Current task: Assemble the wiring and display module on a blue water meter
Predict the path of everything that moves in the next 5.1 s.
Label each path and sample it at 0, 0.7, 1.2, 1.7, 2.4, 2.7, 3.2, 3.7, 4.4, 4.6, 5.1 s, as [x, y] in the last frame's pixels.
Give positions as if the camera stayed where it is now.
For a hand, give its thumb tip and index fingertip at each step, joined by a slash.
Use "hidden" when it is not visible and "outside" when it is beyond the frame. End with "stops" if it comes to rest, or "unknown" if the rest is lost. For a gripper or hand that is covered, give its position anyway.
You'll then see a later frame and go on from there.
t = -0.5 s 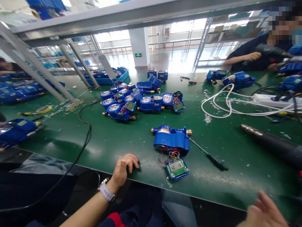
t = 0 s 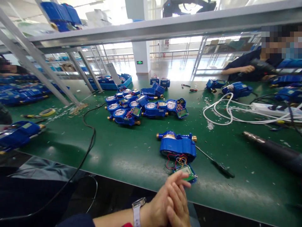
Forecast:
black-handled screwdriver: [216, 165] [216, 165] [210, 172] [212, 173] [212, 170] [213, 170] [212, 169] [212, 170] [213, 170] [219, 170] [230, 172]
small translucent scrap: [177, 191] [177, 191] [177, 191] [177, 191] [177, 191] [177, 195] [165, 181] [162, 174] [151, 159] [151, 148] [151, 143]
right hand: [167, 213]/[168, 201] [208, 173]/[210, 164] [212, 173]/[211, 167] [213, 173]/[211, 167] [213, 173]/[210, 167] [213, 173]/[210, 167] [213, 173]/[210, 167] [214, 173]/[211, 167] [214, 173]/[212, 167] [219, 174]/[216, 167] [225, 176]/[227, 171]

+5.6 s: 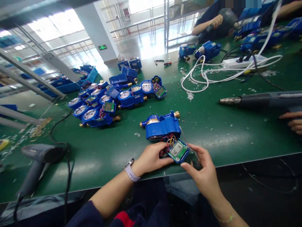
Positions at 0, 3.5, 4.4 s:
black-handled screwdriver: [193, 153] [189, 174] [187, 178]
wired LCD display module: [178, 151] hidden [169, 154]
right hand: [182, 160]/[190, 147] [202, 181]/[192, 177] [201, 190]/[186, 178]

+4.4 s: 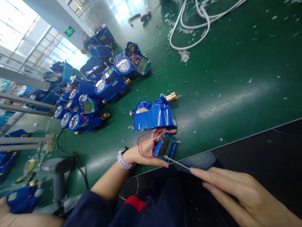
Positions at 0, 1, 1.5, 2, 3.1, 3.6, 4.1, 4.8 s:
black-handled screwdriver: [191, 169] [192, 172] [193, 173] [185, 178] hidden [182, 181] stops
wired LCD display module: [166, 146] [169, 153] [169, 151] [163, 154] hidden [165, 156] stops
left hand: [168, 168]/[174, 131] [176, 174]/[179, 140] [175, 173]/[176, 133] [135, 154]/[166, 139] unknown

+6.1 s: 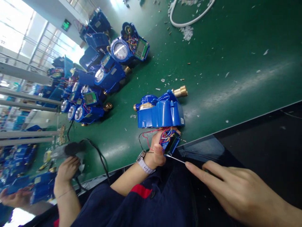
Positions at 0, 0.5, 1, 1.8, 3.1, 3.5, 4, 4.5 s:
black-handled screwdriver: [188, 164] [188, 164] [186, 164] [183, 163] [177, 169] [184, 166] [191, 164] [187, 164]
wired LCD display module: [170, 143] [171, 142] [172, 141] [168, 139] [166, 138] [166, 138] stops
right hand: [215, 176]/[186, 165] [208, 176]/[184, 164] [201, 175]/[183, 164] [192, 172]/[177, 160] [175, 167]/[163, 158] [191, 175]/[174, 158] [199, 172]/[181, 154] [185, 166]/[166, 151]

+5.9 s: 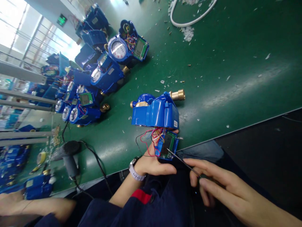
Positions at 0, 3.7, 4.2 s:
black-handled screwdriver: [191, 168] [185, 165] [188, 168]
left hand: [178, 172]/[176, 135] [171, 169]/[183, 138] [172, 166]/[178, 136]
right hand: [198, 177]/[182, 162] [208, 178]/[186, 163] [224, 184]/[187, 166]

